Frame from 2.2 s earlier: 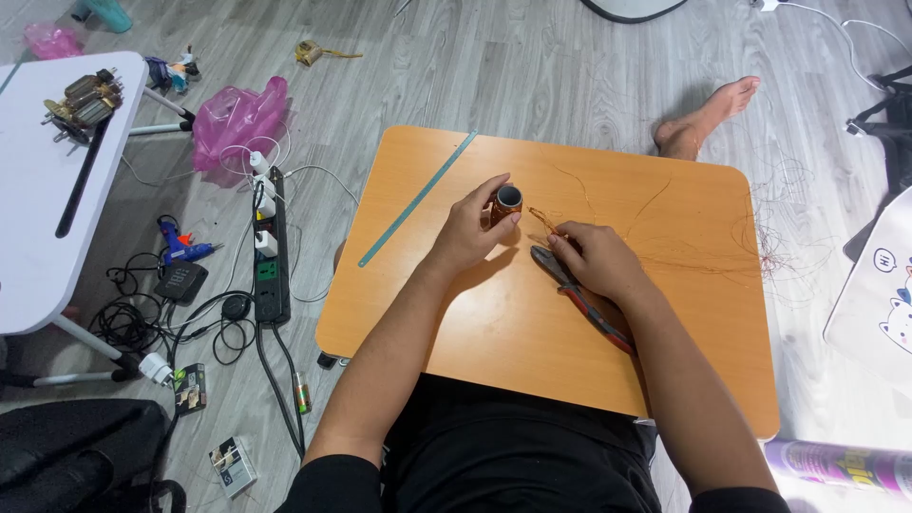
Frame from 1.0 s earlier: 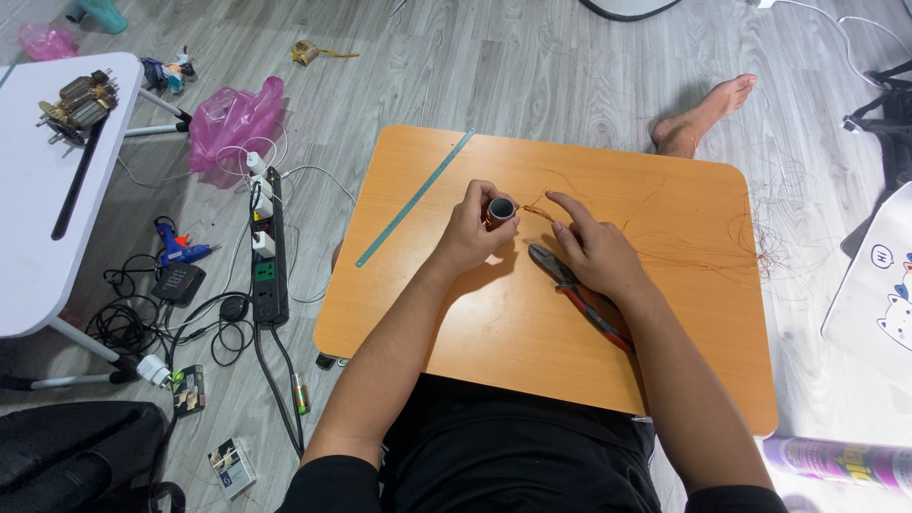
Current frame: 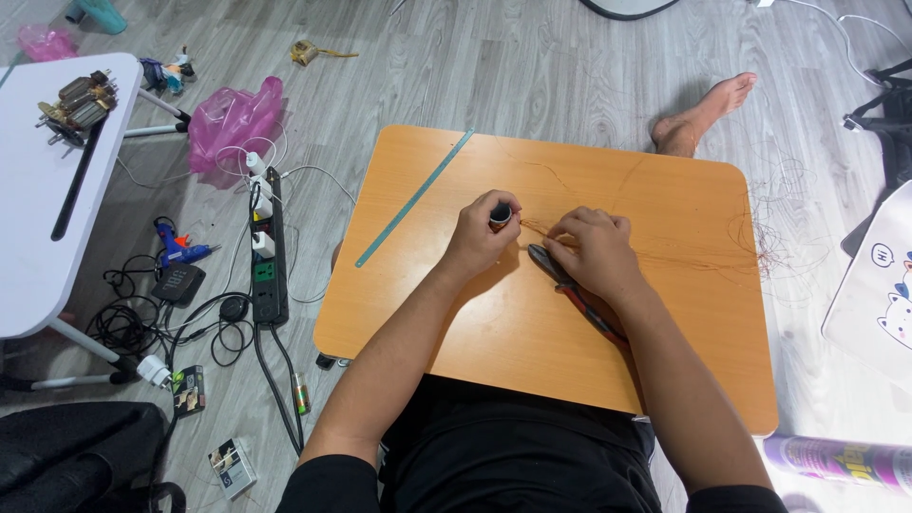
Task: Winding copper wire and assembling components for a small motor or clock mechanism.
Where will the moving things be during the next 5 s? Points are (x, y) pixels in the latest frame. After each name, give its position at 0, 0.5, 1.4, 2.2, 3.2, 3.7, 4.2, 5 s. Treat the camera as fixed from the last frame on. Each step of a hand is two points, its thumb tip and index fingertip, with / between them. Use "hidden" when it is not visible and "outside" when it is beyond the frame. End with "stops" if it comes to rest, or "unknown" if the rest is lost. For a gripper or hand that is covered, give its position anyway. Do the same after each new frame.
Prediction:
tube wound with copper wire: (500, 217) (509, 221) (511, 225) (514, 224) (516, 213) (518, 214) (520, 215) (512, 211)
bundle of thin copper wire strands: (637, 256) (630, 261) (631, 263) (639, 273) (647, 273) (649, 268) (643, 274) (638, 272)
left hand: (517, 220)/(519, 212) (525, 224)/(527, 217) (529, 230)/(535, 219) (533, 234)/(539, 214) (530, 226)/(529, 198) (531, 228)/(532, 200) (533, 229)/(535, 201) (531, 224)/(524, 190)
right hand: (549, 244)/(551, 239) (537, 233)/(535, 230) (539, 231)/(532, 230) (536, 246)/(530, 240) (539, 243)/(531, 244) (551, 254)/(547, 248) (568, 220)/(572, 222) (553, 226)/(551, 231)

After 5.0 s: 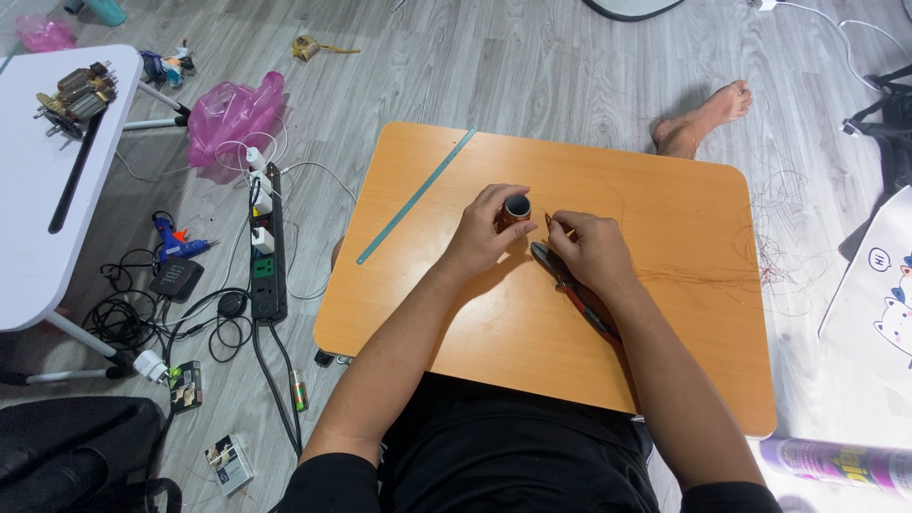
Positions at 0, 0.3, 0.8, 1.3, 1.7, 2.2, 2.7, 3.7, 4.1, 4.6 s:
left hand: (533, 225)/(527, 190) (529, 229)/(528, 193) (528, 229)/(528, 192) (527, 223)/(526, 191) (528, 227)/(525, 197) (537, 239)/(530, 196) (527, 220)/(509, 196) (531, 229)/(504, 181) (527, 212)/(505, 195) (537, 228)/(525, 197)
right hand: (555, 226)/(552, 232) (560, 224)/(559, 224) (551, 226)/(551, 231) (556, 233)/(550, 227) (556, 232)/(550, 224) (552, 232)/(546, 228) (559, 223)/(551, 217) (550, 233)/(543, 227) (550, 235)/(542, 229) (552, 245)/(538, 221)

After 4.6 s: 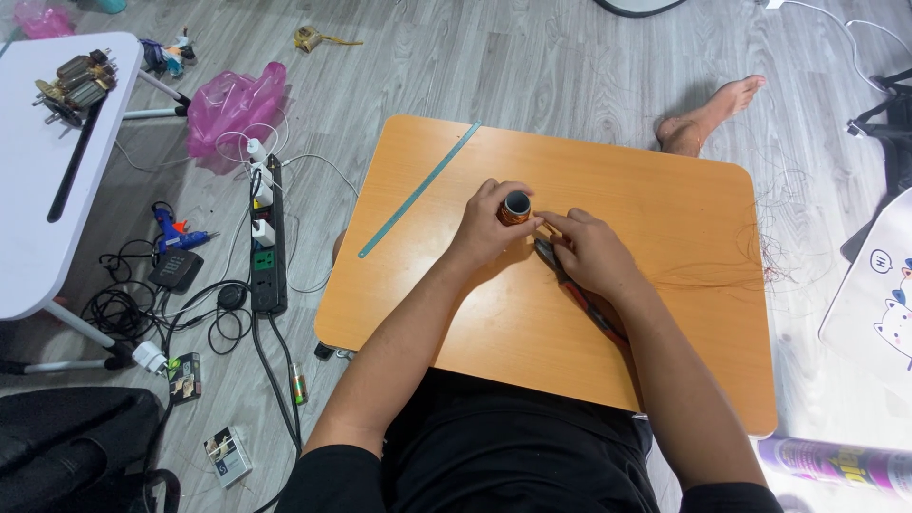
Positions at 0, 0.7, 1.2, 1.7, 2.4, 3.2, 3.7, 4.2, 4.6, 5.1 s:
tube wound with copper wire: (514, 208) (516, 205) (512, 210) (514, 215) (517, 220) (516, 216) (491, 204) (497, 206) (499, 209) (508, 217)
bundle of thin copper wire strands: (651, 275) (645, 276) (646, 278) (645, 276) (642, 273) (629, 252) (613, 245) (623, 250) (623, 253) (640, 264)
left hand: (540, 223)/(529, 192) (542, 212)/(526, 201) (531, 222)/(527, 206) (533, 226)/(529, 212) (536, 229)/(531, 215) (534, 226)/(528, 212) (514, 213)/(506, 201) (520, 211)/(511, 204) (522, 215)/(514, 208) (530, 230)/(526, 215)
right hand: (555, 241)/(541, 217) (555, 229)/(545, 222) (562, 224)/(550, 215) (553, 224)/(551, 221) (553, 233)/(552, 227) (542, 226)/(553, 235) (611, 200)/(606, 191) (871, 422)/(859, 409) (670, 272)/(660, 262) (552, 242)/(552, 239)

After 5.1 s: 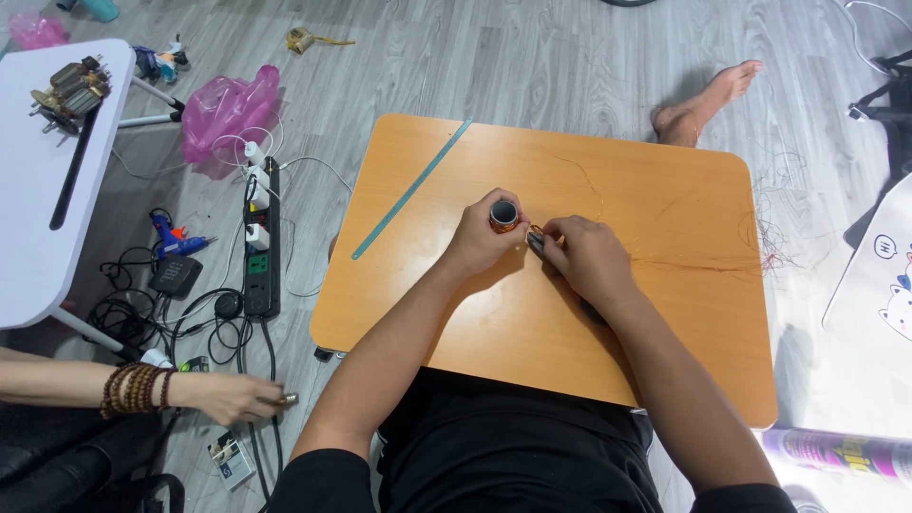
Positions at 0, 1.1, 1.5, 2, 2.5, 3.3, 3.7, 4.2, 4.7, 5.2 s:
bundle of thin copper wire strands: (637, 261) (639, 267) (643, 274) (633, 257) (614, 241) (617, 241) (614, 242) (603, 239) (645, 243) (642, 246)
right hand: (548, 241)/(548, 237) (546, 234)/(546, 232) (543, 248)/(549, 244) (555, 241)/(562, 236) (634, 210)/(645, 209) (631, 184)/(657, 182) (638, 195)/(654, 186) (607, 227)/(642, 230) (560, 234)/(559, 225) (551, 236)/(550, 230)

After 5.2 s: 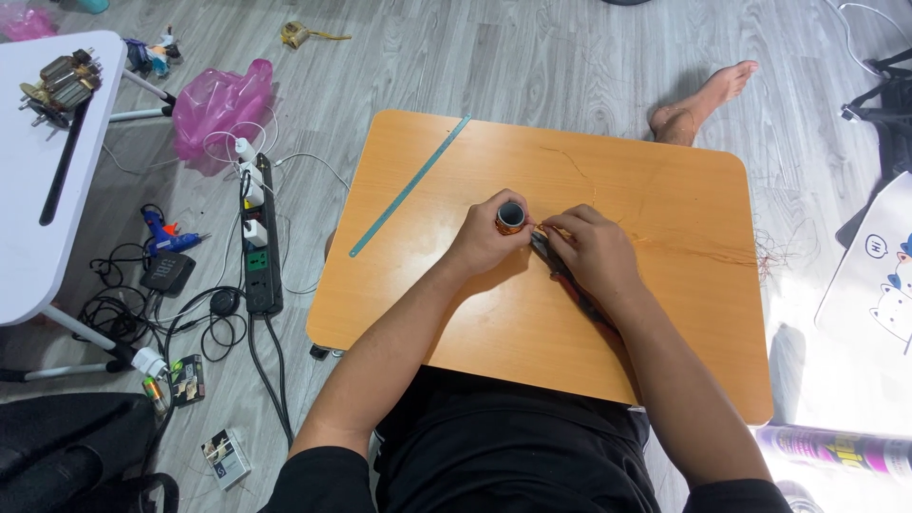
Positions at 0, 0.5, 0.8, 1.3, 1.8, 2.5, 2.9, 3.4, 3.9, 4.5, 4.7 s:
bundle of thin copper wire strands: (640, 242) (638, 250) (638, 258) (646, 272) (639, 263) (638, 253) (635, 255) (634, 252) (635, 255) (647, 248) (636, 262)
right hand: (549, 232)/(547, 226) (544, 232)/(546, 233) (550, 229)/(552, 229) (570, 215)/(570, 213) (552, 229)/(553, 226) (544, 229)/(548, 228) (546, 227)/(551, 229) (542, 231)/(547, 230) (546, 234)/(550, 233) (570, 222)/(575, 219) (560, 234)/(564, 230)

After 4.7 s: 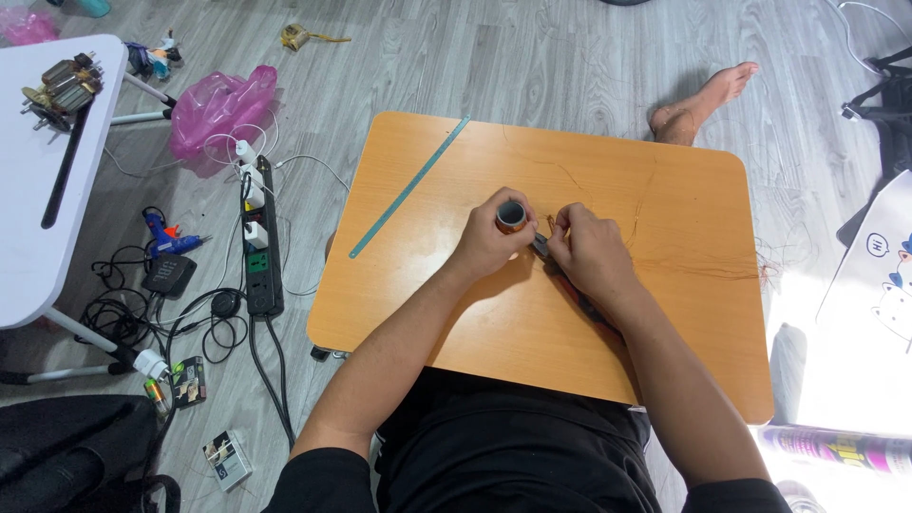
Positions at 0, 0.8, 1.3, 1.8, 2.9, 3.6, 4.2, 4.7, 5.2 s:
bundle of thin copper wire strands: (637, 262) (640, 256) (637, 266) (636, 272) (633, 258) (639, 265) (640, 265) (650, 251) (649, 238)
right hand: (560, 235)/(564, 230) (561, 233)/(554, 215) (543, 234)/(544, 233) (539, 237)/(540, 236) (545, 229)/(547, 228) (545, 234)/(550, 234) (543, 236)/(550, 236) (565, 222)/(572, 220) (561, 213)/(570, 213)

